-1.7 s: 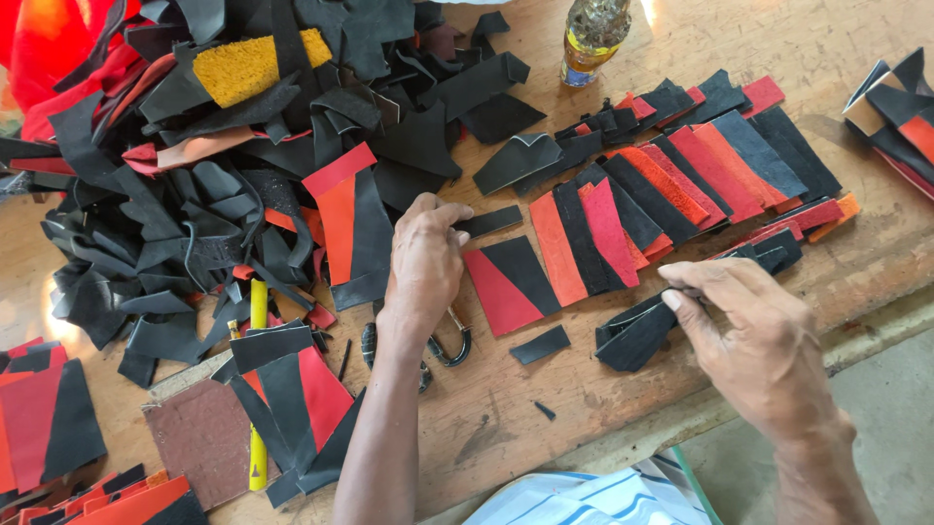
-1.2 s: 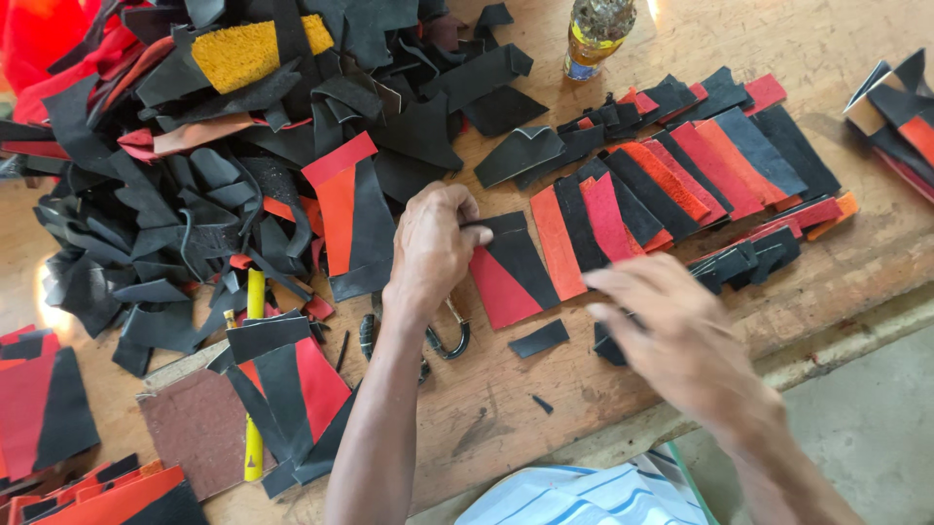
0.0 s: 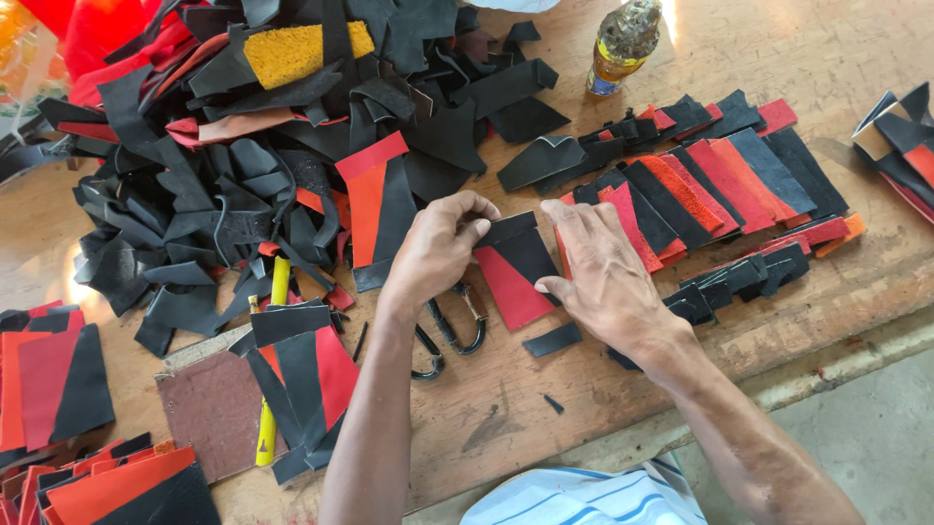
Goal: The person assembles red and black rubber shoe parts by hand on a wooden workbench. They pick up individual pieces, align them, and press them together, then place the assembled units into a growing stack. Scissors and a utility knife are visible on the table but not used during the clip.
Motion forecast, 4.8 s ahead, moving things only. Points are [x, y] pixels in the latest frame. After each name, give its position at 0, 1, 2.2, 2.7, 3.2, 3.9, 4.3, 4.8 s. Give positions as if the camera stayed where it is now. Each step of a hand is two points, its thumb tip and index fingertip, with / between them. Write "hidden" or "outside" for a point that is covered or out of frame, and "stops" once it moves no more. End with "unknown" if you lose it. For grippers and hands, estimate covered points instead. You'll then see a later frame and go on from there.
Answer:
red and black rubber panel: [520, 279] [449, 330] stops
black rubber edging strip: [506, 229] [434, 282] [422, 284] stops
short black rubber strip: [552, 340] [550, 342] [550, 378] [532, 393] [515, 408] stops
left hand: [486, 223]/[491, 220] [436, 293]/[432, 263] [521, 364]/[536, 331] [535, 399]/[551, 366] [511, 407]/[502, 400] [510, 418]/[504, 399] [615, 271]/[593, 234] [614, 256]/[577, 207]
right hand: [540, 286]/[546, 202] [557, 343]/[547, 304] [569, 408]/[550, 382] [611, 380]/[599, 361] [698, 293]/[703, 280] [690, 282]/[681, 265] [654, 260]/[633, 227] [657, 266]/[630, 223]

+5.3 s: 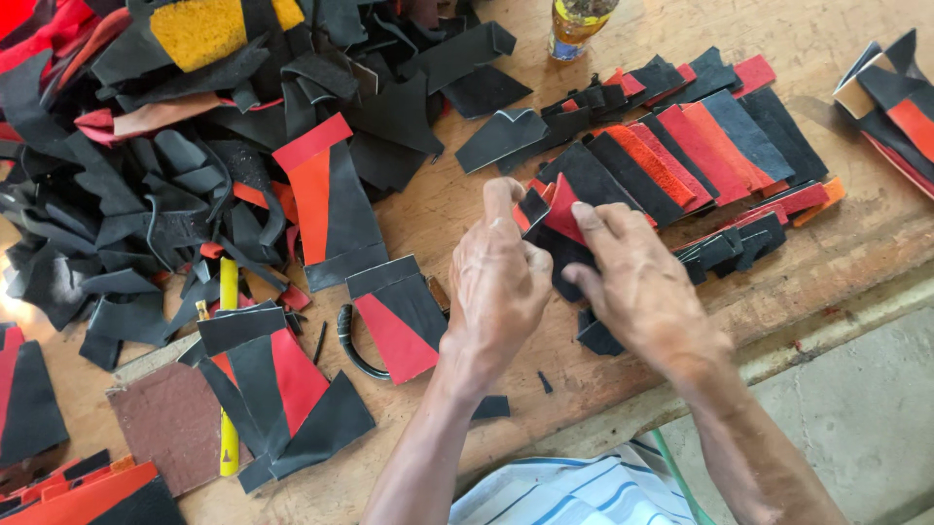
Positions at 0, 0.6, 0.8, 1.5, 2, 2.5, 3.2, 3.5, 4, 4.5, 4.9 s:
short black rubber strip: [489, 407] [489, 407] [489, 407] [497, 403] [530, 386] [528, 334] [520, 333] stops
orange and black striped rubber panel: [525, 211] [490, 240] [485, 244] [483, 250] [483, 250] [485, 251] [490, 260] stops
black rubber panel with pink-red wedge: [563, 226] [560, 229] [578, 216] [587, 224] stops
left hand: [534, 249]/[518, 192] [484, 245]/[477, 224] [483, 265]/[470, 246] [505, 421]/[489, 397] [533, 395]/[520, 383] [461, 253]/[457, 195] [457, 279]/[481, 212] [431, 236]/[452, 184] [271, 284]/[261, 277] [259, 303]/[254, 305] [261, 308]/[260, 307]
right hand: [574, 271]/[580, 203] [557, 244]/[586, 203] [569, 226]/[610, 190] [560, 326]/[565, 294] [557, 400]/[555, 368] [568, 326]/[568, 304] [552, 322]/[559, 308] [551, 319]/[565, 302] [534, 422]/[545, 411] [517, 428]/[528, 427] [512, 423]/[523, 424]

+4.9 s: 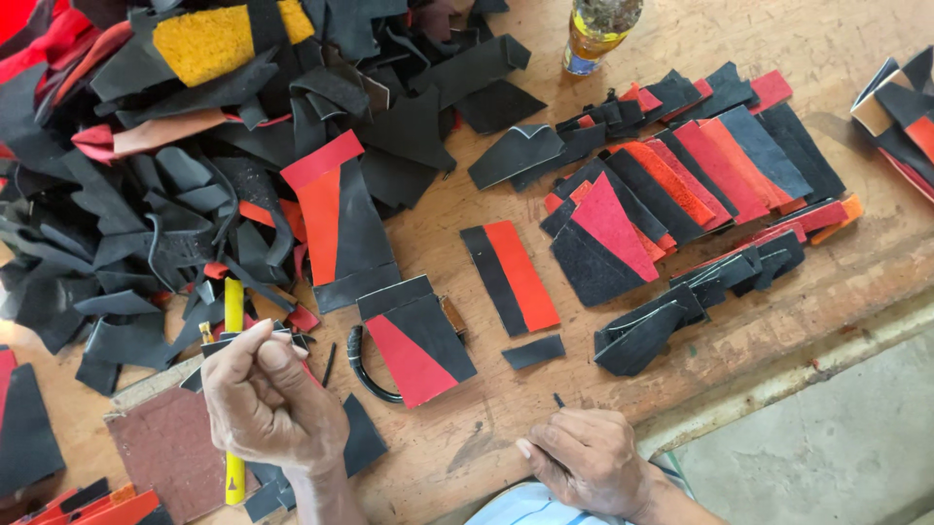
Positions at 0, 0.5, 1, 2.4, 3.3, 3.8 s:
left hand: [268, 332]/[267, 330] [265, 350]/[266, 338] [259, 359]/[260, 345] [306, 311]/[291, 300] [348, 307]/[329, 288] [538, 316]/[535, 271]
right hand: [523, 442]/[535, 443] [525, 441]/[535, 442] [525, 444]/[535, 448] [530, 434]/[540, 432] [538, 425]/[547, 413] [529, 150]/[541, 99]

